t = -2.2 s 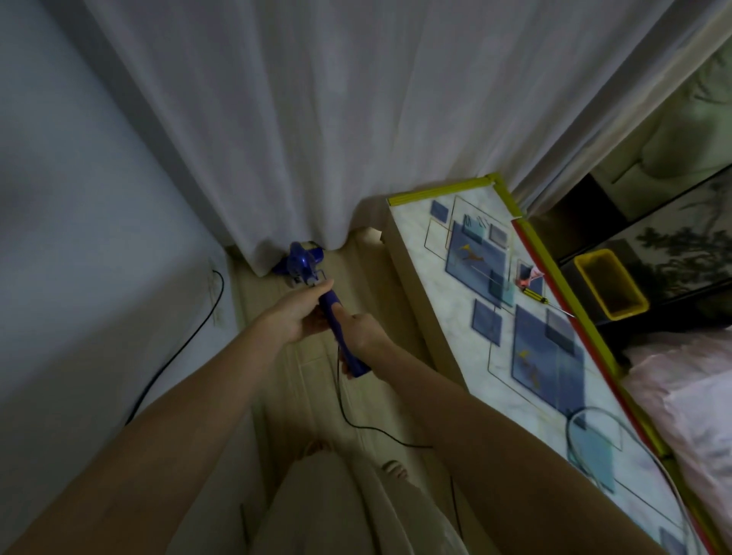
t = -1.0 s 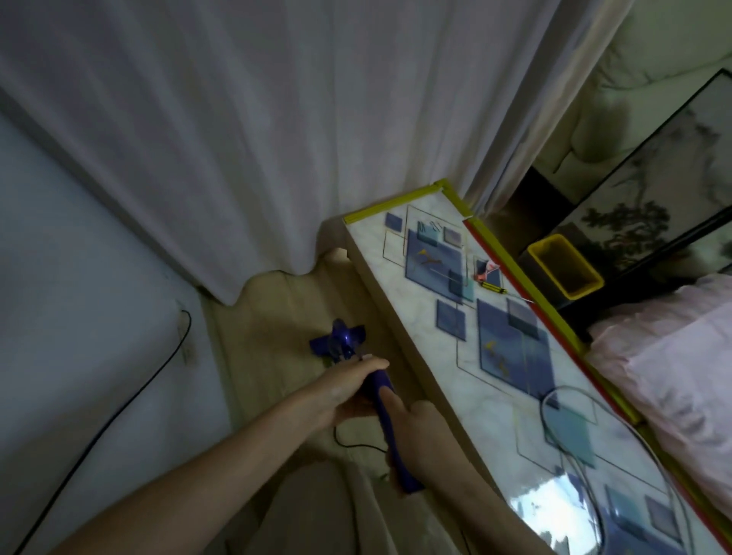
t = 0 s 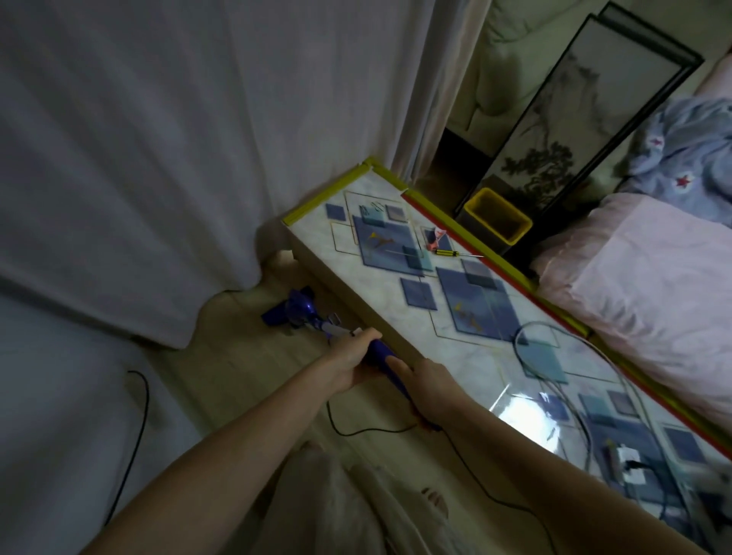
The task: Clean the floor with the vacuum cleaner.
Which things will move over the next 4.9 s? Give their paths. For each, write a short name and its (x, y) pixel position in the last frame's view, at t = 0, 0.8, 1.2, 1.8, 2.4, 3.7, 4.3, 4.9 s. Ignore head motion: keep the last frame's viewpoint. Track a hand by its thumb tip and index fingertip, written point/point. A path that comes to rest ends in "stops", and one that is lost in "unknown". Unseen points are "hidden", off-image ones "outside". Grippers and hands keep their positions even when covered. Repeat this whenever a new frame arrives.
blue corded stick vacuum cleaner: (326, 327) (522, 514) (458, 457) (480, 480) (433, 441) (392, 533) (384, 533) (409, 504)
left hand: (383, 337)/(380, 342) (543, 504)/(552, 517) (477, 445)/(474, 450) (513, 439)/(506, 446) (474, 418)/(475, 419) (427, 475)/(437, 488) (416, 489)/(421, 503) (456, 463)/(458, 472)
right hand: (390, 357)/(405, 391) outside (508, 502)/(527, 532) (565, 491)/(607, 522) (505, 449)/(527, 466) (462, 517)/(507, 546) (445, 551)/outside (490, 505)/(515, 530)

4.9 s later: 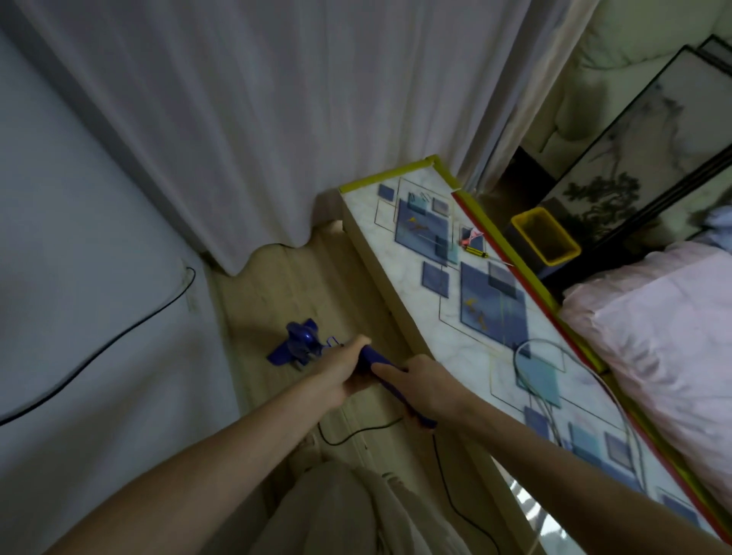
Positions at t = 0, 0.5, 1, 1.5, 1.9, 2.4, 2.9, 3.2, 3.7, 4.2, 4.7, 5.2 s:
blue corded stick vacuum cleaner: (319, 348) (420, 371) (359, 274) (346, 227) (435, 334) (460, 425) (367, 390) (373, 321) (279, 325) (284, 350) (285, 300) (262, 175)
left hand: (373, 347)/(371, 355) (481, 381)/(477, 391) (401, 295)/(396, 297) (399, 253)/(399, 258) (450, 337)/(448, 345) (468, 440)/(465, 451) (388, 422)/(358, 420) (303, 380)/(299, 378) (242, 339)/(250, 349) (249, 343)/(256, 350) (246, 304)/(257, 317) (235, 189)/(237, 179)
right hand: (375, 360)/(391, 393) (494, 399)/(512, 440) (402, 303)/(405, 329) (396, 247)/(401, 280) (448, 328)/(450, 371) (471, 429)/(456, 477) (368, 374)/(309, 384) (287, 323)/(265, 319) (239, 288)/(230, 273) (252, 303)/(252, 290) (244, 260)/(249, 254) (230, 149)/(233, 145)

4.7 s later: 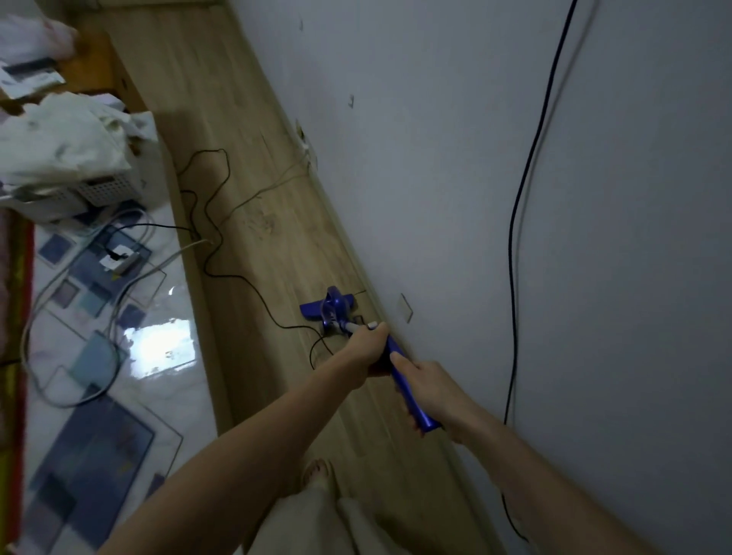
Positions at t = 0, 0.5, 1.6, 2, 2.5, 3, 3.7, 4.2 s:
blue corded stick vacuum cleaner: (347, 325) (394, 516) (272, 433) (272, 490) outside outside outside (305, 497)
left hand: (389, 328)/(381, 333) (439, 502)/(441, 526) (307, 428)/(299, 427) (332, 467)/(330, 475) (427, 529)/(413, 509) outside outside (352, 483)/(354, 495)
right hand: (393, 351)/(394, 381) outside (317, 476)/(320, 486) (331, 523)/(344, 542) outside outside outside (358, 535)/outside

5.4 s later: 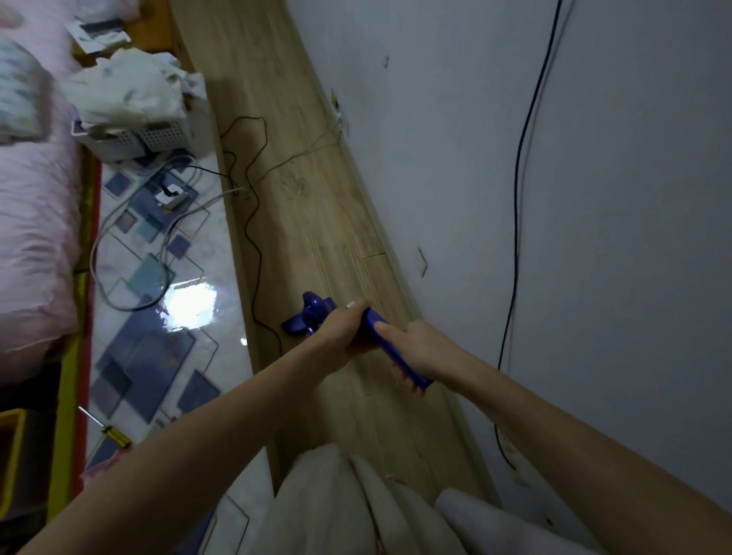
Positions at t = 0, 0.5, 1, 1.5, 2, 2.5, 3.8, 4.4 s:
blue corded stick vacuum cleaner: (325, 315) (371, 401) (370, 391) (329, 300) (321, 282) (360, 334) (318, 275) (325, 301)
left hand: (374, 305)/(370, 317) (408, 402)/(409, 412) (403, 392)/(405, 403) (356, 299)/(353, 313) (356, 283)/(351, 292) (405, 328)/(403, 339) (344, 281)/(343, 290) (385, 303)/(380, 315)
right hand: (375, 319)/(389, 359) (410, 439)/(424, 493) (408, 428)/(407, 466) (356, 320)/(363, 348) (356, 302)/(366, 330) (408, 345)/(423, 385) (342, 302)/(349, 330) (373, 308)/(390, 347)

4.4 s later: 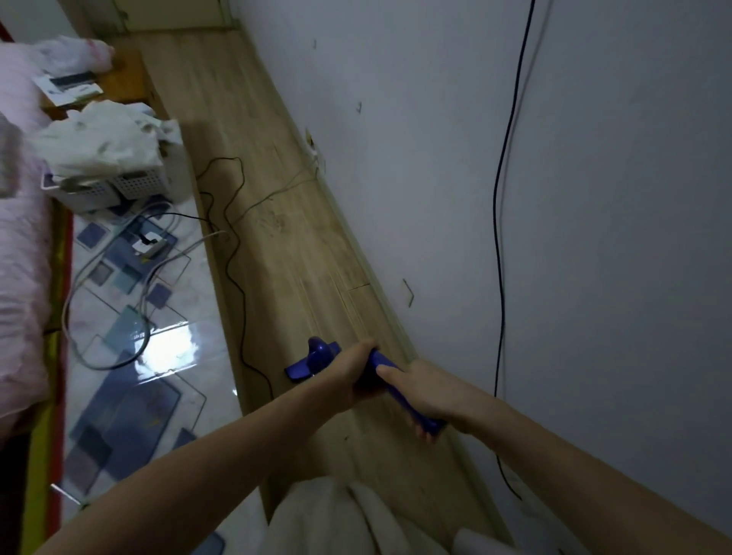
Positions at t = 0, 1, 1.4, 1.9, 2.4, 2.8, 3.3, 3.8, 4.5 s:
blue corded stick vacuum cleaner: (327, 357) (341, 321) (346, 256) (348, 223) (360, 219) (313, 197) (288, 191) (302, 190) (353, 207)
left hand: (385, 352)/(382, 365) (378, 328)/(370, 339) (362, 267)/(361, 275) (363, 231)/(360, 244) (371, 223)/(368, 235) (352, 198)/(354, 200) (310, 202)/(311, 208) (342, 193)/(341, 197) (387, 221)/(384, 232)
right hand: (378, 363)/(397, 402) (373, 338)/(375, 370) (368, 271)/(370, 297) (371, 231)/(378, 256) (371, 204)/(379, 224) (356, 186)/(369, 214) (311, 204)/(317, 229) (344, 182)/(354, 209) (386, 209)/(393, 235)

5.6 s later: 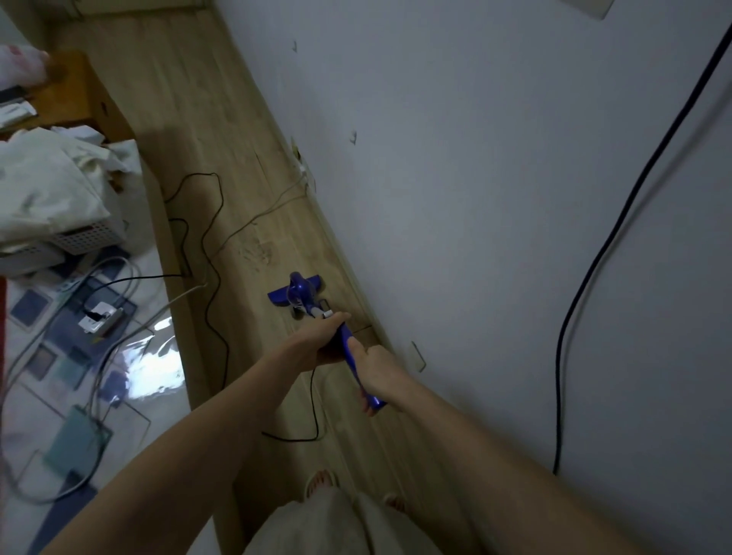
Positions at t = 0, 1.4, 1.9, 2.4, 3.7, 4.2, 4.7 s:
blue corded stick vacuum cleaner: (316, 311) (308, 243) (305, 203) (304, 207) (280, 184) (277, 217) (273, 179)
left hand: (353, 317)/(348, 328) (337, 250)/(335, 259) (327, 209)/(327, 220) (339, 209)/(339, 223) (301, 181)/(307, 195) (317, 209)/(320, 224) (291, 187)/(293, 197)
right hand: (351, 338)/(355, 368) (338, 258)/(344, 286) (327, 211)/(332, 235) (337, 207)/(344, 240) (303, 187)/(307, 219) (314, 210)/(321, 248) (287, 193)/(287, 220)

